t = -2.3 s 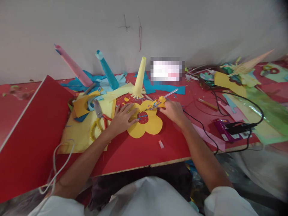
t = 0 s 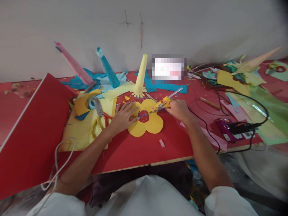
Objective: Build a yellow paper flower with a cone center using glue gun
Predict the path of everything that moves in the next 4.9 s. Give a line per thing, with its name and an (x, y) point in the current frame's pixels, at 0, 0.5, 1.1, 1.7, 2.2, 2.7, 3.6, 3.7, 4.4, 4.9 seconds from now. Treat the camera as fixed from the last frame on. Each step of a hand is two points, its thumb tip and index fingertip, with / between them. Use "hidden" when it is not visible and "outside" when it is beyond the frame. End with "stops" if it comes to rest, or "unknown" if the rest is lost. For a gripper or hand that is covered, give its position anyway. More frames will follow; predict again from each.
yellow hot glue gun: (162, 105) (162, 107) (161, 110) (156, 114) (157, 103) (155, 104) (154, 104) stops
right hand: (167, 106)/(167, 102) (166, 108)/(166, 106) (166, 109)/(163, 107) (161, 112)/(157, 109) (158, 107)/(161, 101) (160, 106)/(160, 101) (157, 107)/(157, 101) stops

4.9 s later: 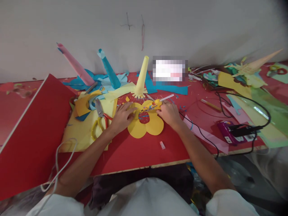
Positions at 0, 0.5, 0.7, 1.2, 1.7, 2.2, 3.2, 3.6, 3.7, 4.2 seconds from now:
yellow hot glue gun: (153, 106) (152, 107) (152, 108) (151, 110) (150, 111) (152, 108) (151, 109) stops
right hand: (159, 109)/(158, 105) (157, 110)/(157, 105) (157, 110)/(156, 106) (156, 112)/(154, 107) (155, 114)/(152, 107) (154, 111)/(156, 105) (155, 110)/(156, 106) (155, 112)/(154, 106) (154, 112)/(155, 106) (149, 114)/(153, 107)

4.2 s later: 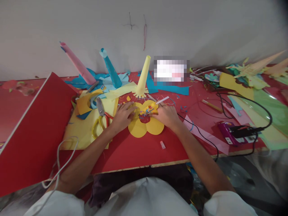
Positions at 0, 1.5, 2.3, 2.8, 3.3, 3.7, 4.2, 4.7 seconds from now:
yellow hot glue gun: (151, 109) (151, 110) (151, 112) (152, 114) (152, 114) (155, 115) (162, 109) hidden
left hand: (133, 112)/(137, 108) (132, 112)/(137, 108) (133, 112)/(137, 108) (133, 112)/(137, 108) (133, 112)/(137, 108) (133, 112)/(137, 108) (134, 112)/(136, 106) (134, 113)/(135, 101)
right hand: (150, 113)/(154, 106) (156, 112)/(153, 106) (157, 114)/(152, 108) (159, 115)/(154, 111) (160, 115)/(155, 113) (161, 116)/(156, 113) (163, 114)/(162, 111) unknown

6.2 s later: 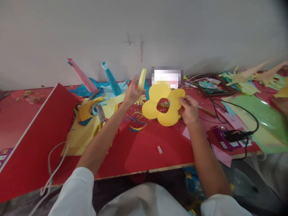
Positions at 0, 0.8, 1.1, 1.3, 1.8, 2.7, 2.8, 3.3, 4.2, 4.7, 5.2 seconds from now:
yellow paper flower cutout: (164, 105) (169, 102) (169, 102) (168, 104) (171, 101) (177, 102) (178, 102) (171, 107) (144, 106) (140, 113) (140, 117)
pale yellow paper cone: (141, 84) (142, 105) stops
left hand: (144, 91)/(139, 78) (146, 111)/(142, 95) (147, 112)/(137, 90) (156, 121)/(159, 112) (163, 114)/(167, 113) (160, 108)/(159, 115) (160, 109)/(160, 115) (155, 105)/(157, 111) (119, 95)/(118, 97) (123, 105)/(123, 103) (124, 110)/(125, 105)
right hand: (178, 99)/(179, 100) (183, 96)/(183, 100) (183, 97)/(183, 96) (182, 98)/(184, 92) (183, 97)/(181, 98) (183, 97)/(181, 101) (189, 96)/(180, 99) (177, 100)/(176, 104) (163, 93)/(164, 99) (153, 103)/(157, 108) (152, 109)/(153, 110)

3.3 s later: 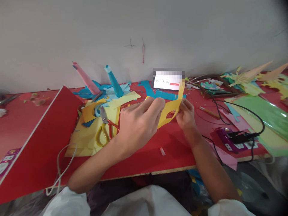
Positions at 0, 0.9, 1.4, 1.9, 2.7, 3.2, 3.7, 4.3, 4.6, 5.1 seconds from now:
yellow paper flower cutout: (173, 108) (146, 107) (143, 114) (142, 118) (142, 121) (142, 121) (145, 119) (140, 118) (142, 118) (145, 121)
pale yellow paper cone: (144, 107) (144, 107) (144, 107) (144, 107) (144, 107) (144, 107) (143, 99) (133, 94) (137, 97) (141, 103)
left hand: (158, 106)/(160, 111) (122, 96)/(121, 99) (125, 107)/(125, 104) (126, 111)/(127, 106) (139, 122)/(138, 112) (139, 120)/(137, 108) (151, 99)/(149, 91) (138, 91)/(139, 87) (143, 96)/(141, 97) (145, 102)/(144, 103)
right hand: (179, 101)/(178, 105) (165, 94)/(166, 100) (155, 104)/(159, 109) (154, 110)/(155, 111) (148, 122)/(144, 111) (149, 122)/(145, 111) (154, 112)/(150, 109) (156, 110)/(156, 110) (160, 110)/(161, 111) (153, 111)/(155, 113)

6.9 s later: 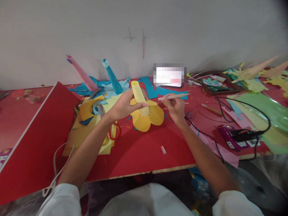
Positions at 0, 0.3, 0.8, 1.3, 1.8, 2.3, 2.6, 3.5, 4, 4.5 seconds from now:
yellow paper flower cutout: (147, 116) (146, 119) (145, 120) (145, 118) (145, 120) (146, 120) (144, 120) (142, 121) (142, 121) (147, 118)
pale yellow paper cone: (140, 98) (142, 100) (149, 101) (137, 86) (146, 98) (145, 98) (145, 95) (143, 97) (143, 100) (139, 96)
flat wooden stick: (173, 97) (174, 96) (157, 105) (171, 98) (161, 103) (156, 107) (172, 98) (155, 108) (156, 107) (172, 98)
left hand: (149, 104)/(144, 100) (151, 104)/(146, 101) (156, 107)/(151, 103) (147, 91)/(141, 90) (152, 101)/(146, 102) (152, 101)/(147, 101) (150, 99)/(148, 93) (149, 101)/(144, 99) (151, 107)/(151, 96) (150, 99)/(144, 89)
right hand: (165, 96)/(163, 99) (167, 98)/(167, 101) (151, 108)/(152, 110) (162, 99)/(163, 101) (154, 108)/(156, 110) (150, 112)/(153, 115) (163, 100)/(163, 103) (146, 113)/(148, 115) (150, 112)/(152, 114) (164, 100)/(164, 103)

